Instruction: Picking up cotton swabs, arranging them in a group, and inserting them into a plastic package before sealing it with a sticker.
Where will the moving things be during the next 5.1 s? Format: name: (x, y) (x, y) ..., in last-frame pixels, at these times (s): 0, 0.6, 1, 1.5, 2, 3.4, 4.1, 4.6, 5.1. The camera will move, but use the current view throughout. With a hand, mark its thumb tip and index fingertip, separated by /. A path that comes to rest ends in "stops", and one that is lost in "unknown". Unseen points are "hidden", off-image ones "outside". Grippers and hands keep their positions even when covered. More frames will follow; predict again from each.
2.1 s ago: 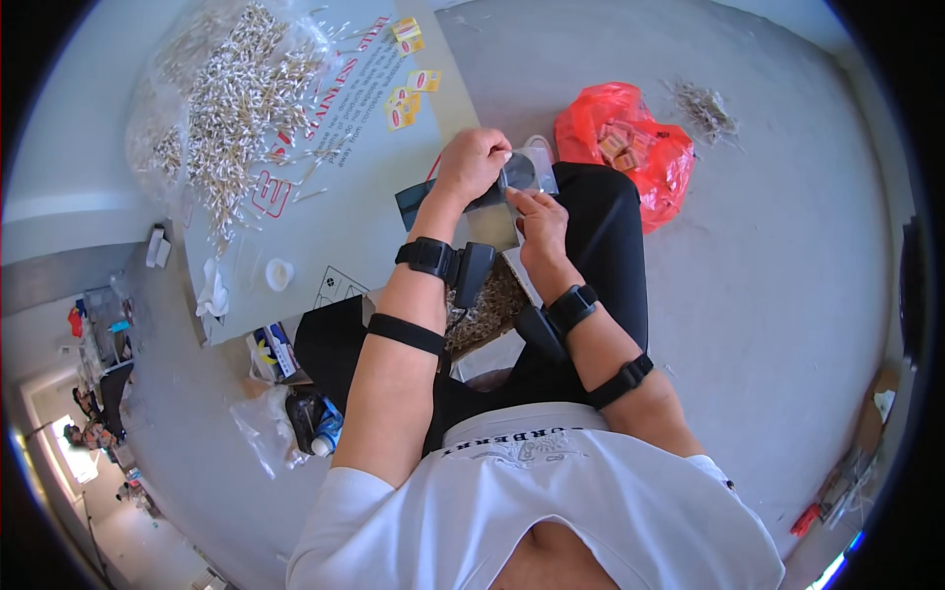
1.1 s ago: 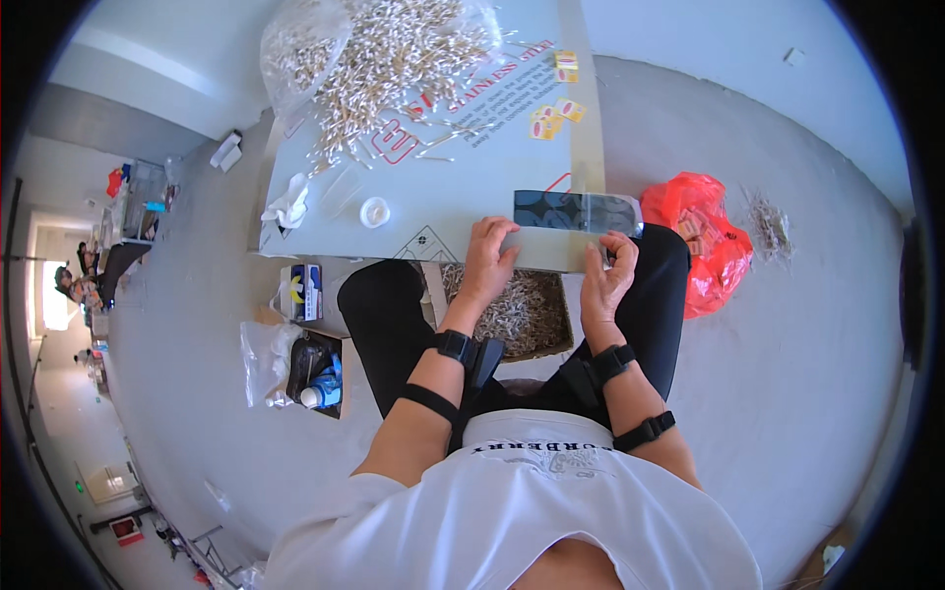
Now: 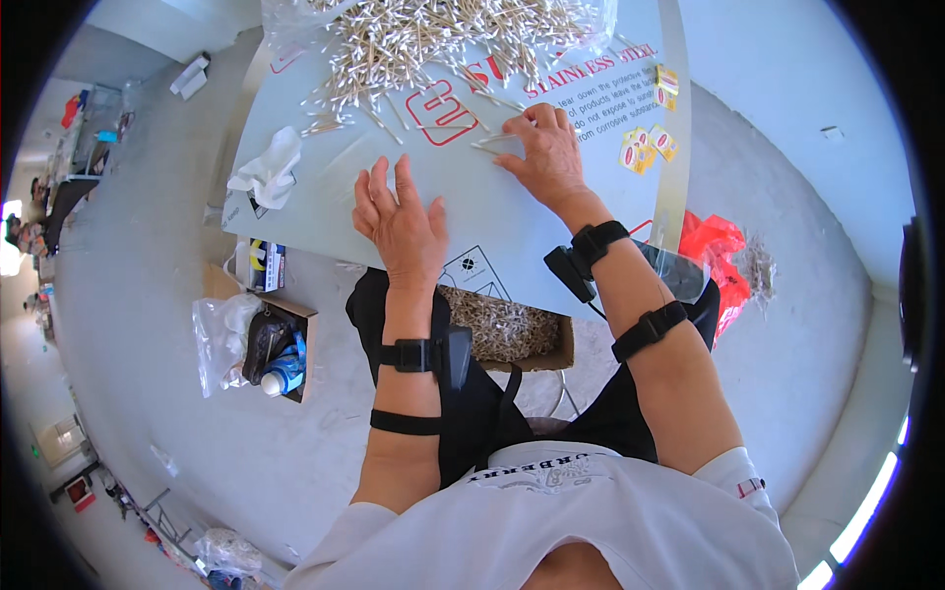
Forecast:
bundle of cotton swabs: (493, 143) (523, 164) (563, 200) (570, 219) stops
left hand: (424, 202)/(404, 159) (509, 181)/(507, 164) (558, 222)/(559, 208) (555, 231)/(554, 208) (549, 223)/(556, 207) (545, 222)/(552, 211) (546, 226)/(556, 198) stops
right hand: (505, 157)/(508, 126) (554, 138)/(544, 110) (573, 181)/(577, 178) (516, 125)/(524, 107) (490, 98)/(500, 89) (567, 136)/(574, 136) (589, 175)/(591, 174) (559, 155)/(565, 150) (530, 119)/(535, 116)

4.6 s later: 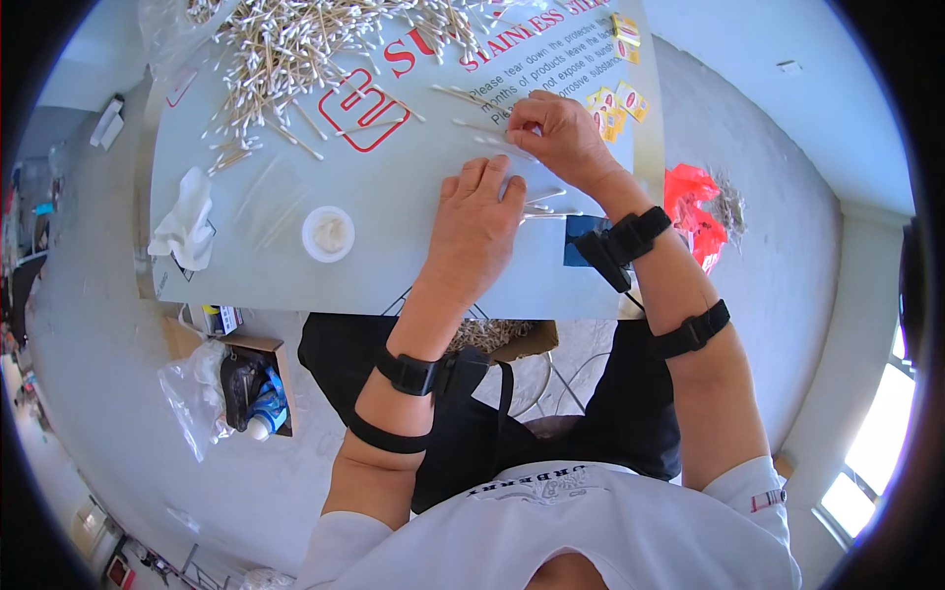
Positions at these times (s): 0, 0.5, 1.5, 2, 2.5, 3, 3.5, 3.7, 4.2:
single cotton swab: hidden (457, 92) (589, 193) hidden hidden hidden hidden hidden hidden
single cotton swab: (369, 127) (369, 127) (369, 127) (369, 127) (369, 127) (369, 127) (368, 125) (416, 105) (475, 121)
right hand: (513, 133)/(518, 126) (471, 96)/(476, 91) (597, 199)/(581, 188) (576, 308)/(565, 301) (549, 156)/(553, 152) (417, 107)/(434, 92) (403, 120)/(412, 111) (445, 107)/(453, 100) (506, 123)/(511, 120)

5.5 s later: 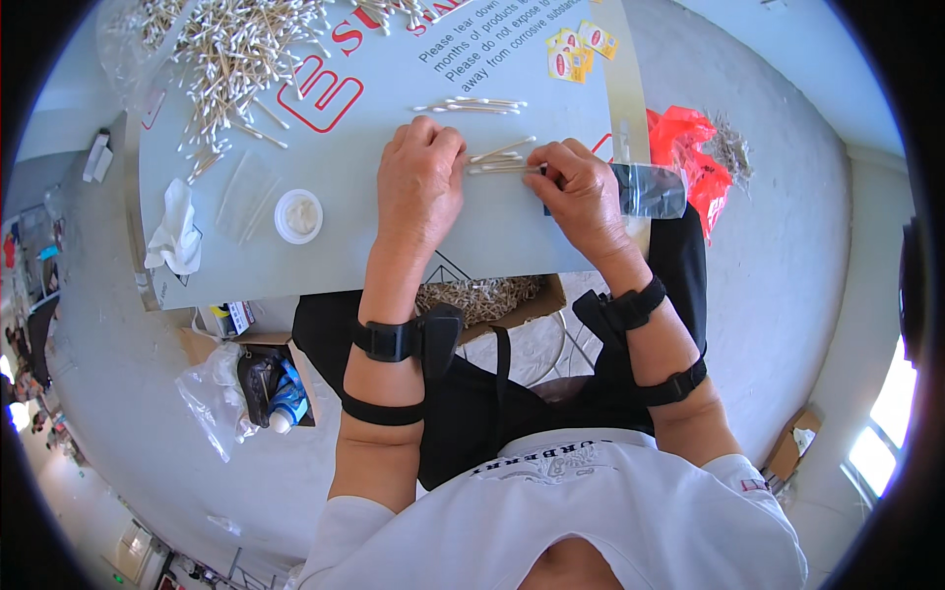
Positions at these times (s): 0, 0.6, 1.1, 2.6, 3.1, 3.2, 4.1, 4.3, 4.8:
bundle of cotton swabs: (498, 161) (509, 168) (496, 166) (518, 161) (516, 161) (516, 160) (511, 158) (536, 161) (553, 166)
left hand: (458, 158)/(457, 154) (484, 177)/(481, 164) (470, 165)/(468, 147) (491, 169)/(491, 139) (489, 169)/(491, 139) (494, 170)/(492, 134) (481, 128)/(450, 95) (520, 143)/(489, 107) (558, 186)/(543, 127)
right hand: (532, 180)/(536, 165) (521, 126)/(524, 113) (491, 116)/(489, 106) (421, 3)/(431, 4) (486, 68)/(500, 65) (504, 91)/(513, 85) (546, 122)/(538, 97) (568, 123)/(552, 100) (621, 142)/(600, 117)

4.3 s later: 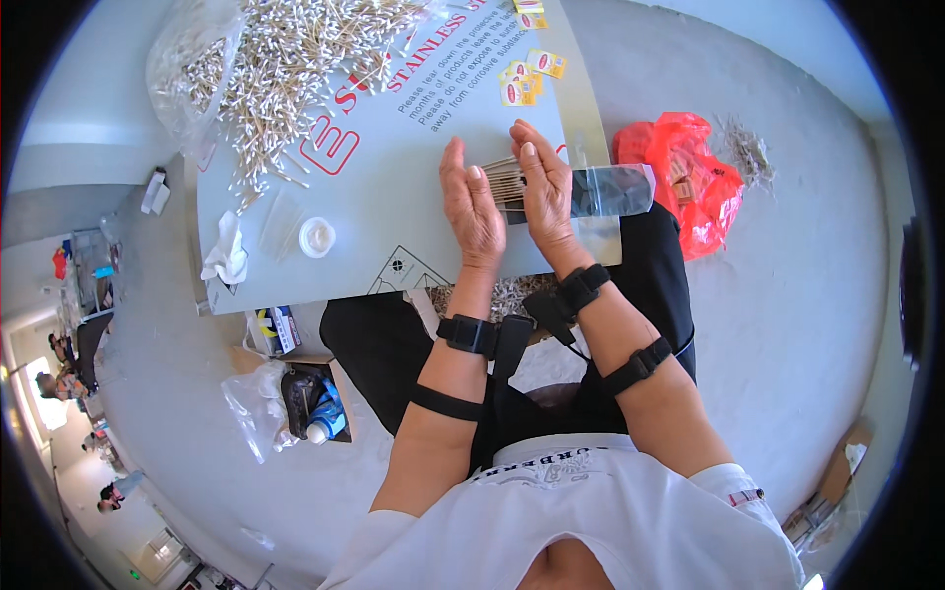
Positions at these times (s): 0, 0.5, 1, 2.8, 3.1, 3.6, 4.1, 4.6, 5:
bundle of cotton swabs: (503, 180) (522, 183) (523, 183) (531, 181) (547, 193) (553, 194) (554, 191) (554, 188) (566, 183)
left hand: (477, 166)/(459, 141) (531, 201)/(507, 150) (487, 164)/(467, 134) (495, 151)/(480, 128) (508, 166)/(501, 144) (568, 224)/(540, 162) unknown
right hand: (527, 143)/(516, 125) (578, 150)/(559, 132) (562, 154)/(546, 134) (565, 144)/(546, 128) (580, 155)/(564, 137) (560, 213)/(553, 174) (596, 187)/(597, 185) (576, 186)/(579, 181) (591, 187)/(598, 185)

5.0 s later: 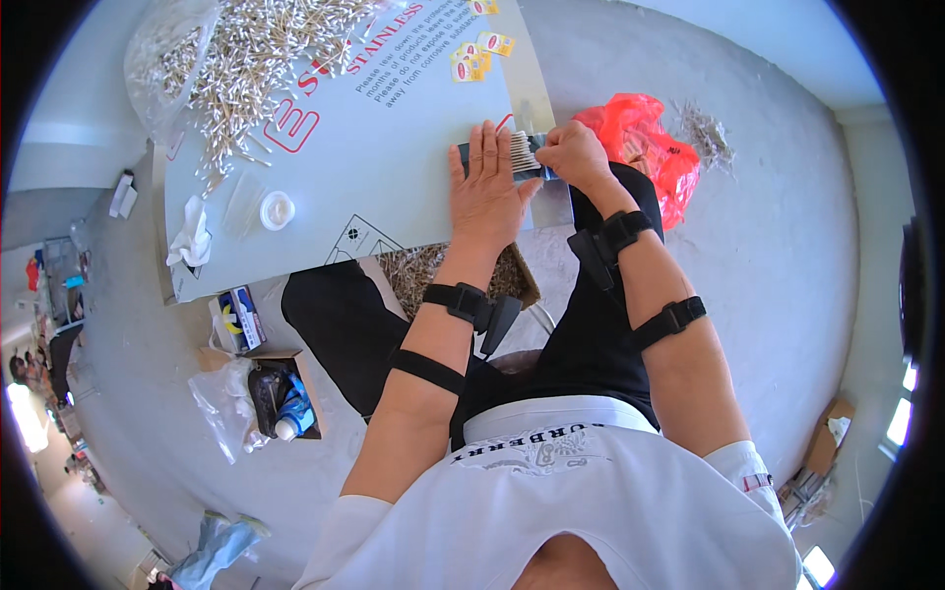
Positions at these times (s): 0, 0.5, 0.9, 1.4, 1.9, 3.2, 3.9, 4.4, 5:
bundle of cotton swabs: (517, 153) (527, 155) (537, 156) (543, 157) (554, 154) (540, 161) stops
yellow paper label: (464, 69) (464, 69) (464, 69) (464, 69) (464, 69) (442, 79) (483, 128) (515, 162) (522, 159)
right hand: (542, 158)/(550, 157) (536, 158)/(541, 159) (599, 137)/(607, 140) (556, 139)/(552, 143) (551, 139)/(546, 145) stops

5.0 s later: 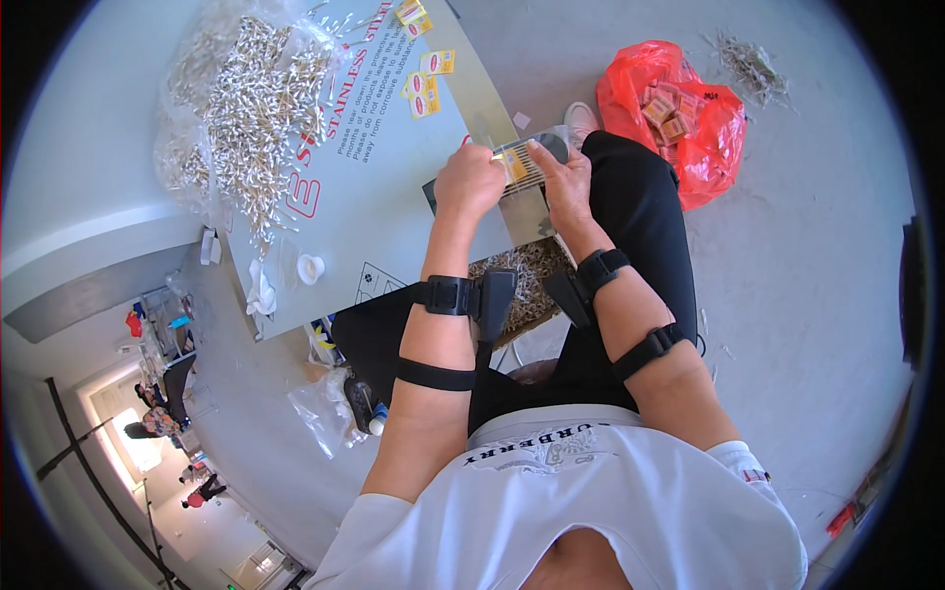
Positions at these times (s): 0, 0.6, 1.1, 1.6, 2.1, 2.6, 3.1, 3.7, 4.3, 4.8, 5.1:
clear plastic bag: (533, 159) (531, 159) (530, 159) (535, 162) (558, 154) stops
handful of cotton swabs: hidden hidden hidden hidden (299, 78) (296, 82) (293, 97) (345, 143) stops
left hand: (495, 167)/(489, 174) (504, 178)/(459, 143) unknown
right hand: (528, 143)/(528, 147) (532, 138)/(530, 144) (531, 140)/(528, 147) (545, 136)/(546, 138) (435, 155)/(441, 142) (317, 81)/(295, 50) (313, 85)/(302, 76) (407, 176)/(382, 171) (391, 118)/(382, 102) (383, 125)/(375, 114) (416, 142)/(423, 116)

